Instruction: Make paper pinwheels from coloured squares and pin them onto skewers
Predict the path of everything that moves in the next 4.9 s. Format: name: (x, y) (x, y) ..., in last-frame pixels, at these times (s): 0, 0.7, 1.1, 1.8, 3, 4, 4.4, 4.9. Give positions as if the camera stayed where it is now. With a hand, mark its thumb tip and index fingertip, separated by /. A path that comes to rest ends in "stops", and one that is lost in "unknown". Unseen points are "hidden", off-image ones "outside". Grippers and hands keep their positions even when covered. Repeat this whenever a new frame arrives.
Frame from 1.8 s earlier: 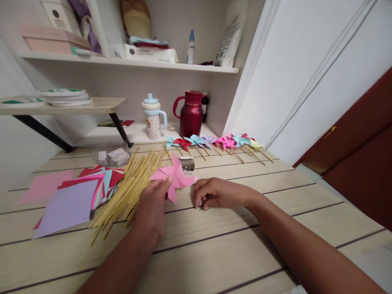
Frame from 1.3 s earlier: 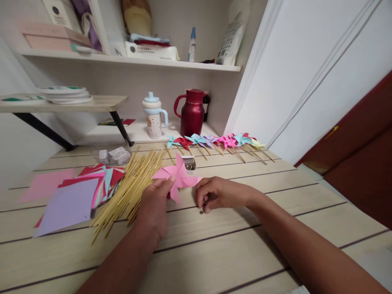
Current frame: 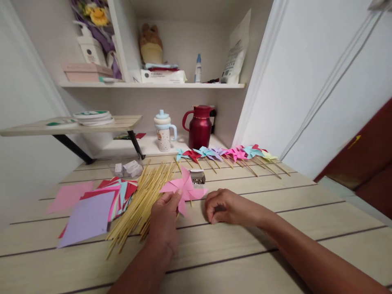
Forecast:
pink paper pinwheel: (184, 189) (188, 187) (190, 189) (195, 190) (199, 192) stops
left hand: (185, 189)/(185, 196) (187, 189)/(186, 195) (191, 191)/(190, 201) (198, 195)/(198, 202) (199, 198)/(199, 197) stops
right hand: (210, 222)/(211, 226) (205, 196)/(207, 197) (203, 198)/(205, 200) (202, 198)/(206, 204) (203, 197)/(206, 202) (204, 195)/(206, 199) (203, 193)/(205, 195) (203, 191)/(207, 183)

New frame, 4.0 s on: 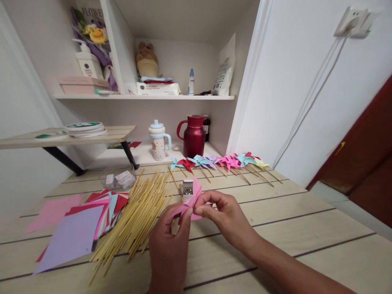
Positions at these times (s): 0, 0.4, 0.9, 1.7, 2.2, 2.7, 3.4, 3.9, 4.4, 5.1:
pink paper pinwheel: (191, 204) (192, 204) (192, 205) (195, 203) (203, 224) (201, 221) (204, 195) (205, 198) (205, 200) (203, 203)
left hand: (191, 210)/(190, 207) (191, 211)/(190, 207) (191, 211)/(190, 208) (187, 206)/(187, 205) (184, 222)/(197, 217) (184, 221)/(197, 214) (171, 198)/(174, 192) (125, 191)/(138, 187) (147, 192)/(149, 189) (131, 201)/(134, 203)
right hand: (196, 209)/(198, 212) (195, 206)/(197, 209) (195, 204)/(199, 196) (194, 212)/(200, 203) (206, 215)/(205, 219) (203, 212)/(202, 216) (205, 197)/(204, 196) (205, 201)/(204, 198) (206, 202)/(208, 201) (204, 205)/(204, 204)

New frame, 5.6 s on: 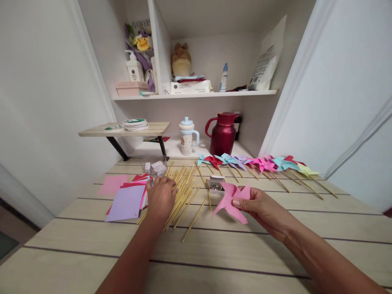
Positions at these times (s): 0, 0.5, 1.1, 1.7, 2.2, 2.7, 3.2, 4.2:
left hand: (175, 189)/(176, 190) (177, 192)/(176, 193) (171, 188)/(173, 192) (175, 192)/(173, 188) (176, 192)/(174, 192) (172, 187)/(172, 190) (173, 182)/(173, 185) (177, 170)/(178, 168)

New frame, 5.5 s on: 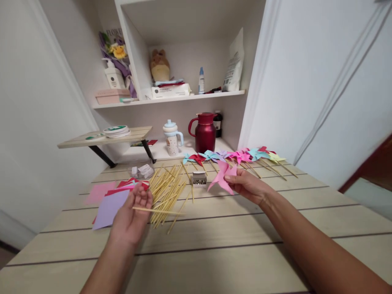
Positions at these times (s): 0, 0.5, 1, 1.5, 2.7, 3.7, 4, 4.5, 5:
pink paper pinwheel: (223, 176) (221, 180) (220, 182) (220, 184) (231, 162) (237, 158) (218, 187) (214, 193) (216, 194)
wooden skewer: (158, 211) (159, 239) (181, 234) (182, 231) (217, 198) (186, 183) (188, 180) (206, 183) (206, 184)
left hand: (133, 193)/(137, 185) (141, 221)/(141, 213) (177, 241)/(185, 228) (175, 237)/(177, 234) (210, 198)/(214, 201) (188, 182)/(189, 179) (189, 182)/(191, 176) (198, 195)/(205, 182) (194, 196)/(203, 184)
right hand: (225, 179)/(225, 178) (223, 182)/(224, 182) (222, 184)/(224, 184) (222, 187)/(224, 186) (229, 164)/(231, 166) (238, 159)/(238, 160) (219, 183)/(220, 184) (221, 186)/(213, 187) (223, 187)/(215, 185)

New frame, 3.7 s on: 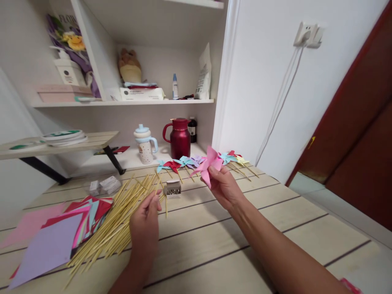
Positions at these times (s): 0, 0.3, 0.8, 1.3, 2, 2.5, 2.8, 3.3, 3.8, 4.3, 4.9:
pink paper pinwheel: (208, 166) (188, 200) (184, 209) (184, 211) (190, 211) (190, 210) (190, 210) (190, 210) (191, 211) (193, 207) (191, 211)
wooden skewer: (156, 197) (157, 194) (177, 197) (177, 198) (179, 201) (179, 202) (178, 202) (178, 202) (177, 203) (179, 205) (177, 206)
left hand: (159, 196)/(160, 192) (159, 197)/(162, 188) (168, 211)/(176, 195) (163, 213)/(174, 198) (165, 214)/(176, 201) (165, 215)/(176, 200) (165, 216)/(175, 200) (162, 216)/(174, 201) (158, 216)/(170, 201) (157, 213)/(169, 203) (158, 214)/(170, 205)
right hand: (209, 168)/(209, 168) (190, 196)/(190, 197) (192, 200)/(183, 202) (193, 202)/(183, 202) (194, 199)/(185, 200) (196, 197)/(187, 199) (195, 199)/(188, 200) (194, 200)/(189, 200) (193, 201)/(190, 203) (195, 200)/(198, 190) (196, 206)/(188, 202)

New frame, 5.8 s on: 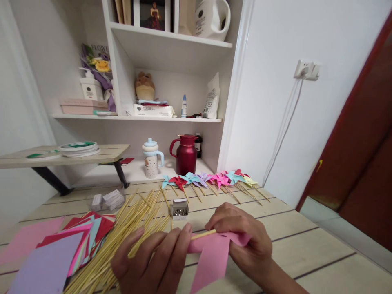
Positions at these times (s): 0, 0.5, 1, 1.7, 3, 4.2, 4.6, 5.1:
pink paper pinwheel: (216, 249) (216, 250) (212, 245) (207, 220) (160, 199) (162, 192) stops
wooden skewer: (196, 237) (196, 237) (197, 236) (190, 223) (174, 248) (175, 238) (175, 239) (175, 236)
left hand: (179, 251)/(186, 231) (179, 253)/(187, 232) (173, 241)/(188, 230) (180, 232)/(186, 225) (177, 221)/(181, 225) (176, 220)/(168, 213) (172, 216)/(160, 210) (162, 214)/(154, 208)
right hand: (217, 237)/(215, 234) (219, 237)/(213, 233) (217, 228)/(214, 235) (208, 213)/(208, 202) (181, 239)/(182, 244) (174, 257)/(183, 253) (172, 263)/(182, 256) (173, 260)/(182, 254)

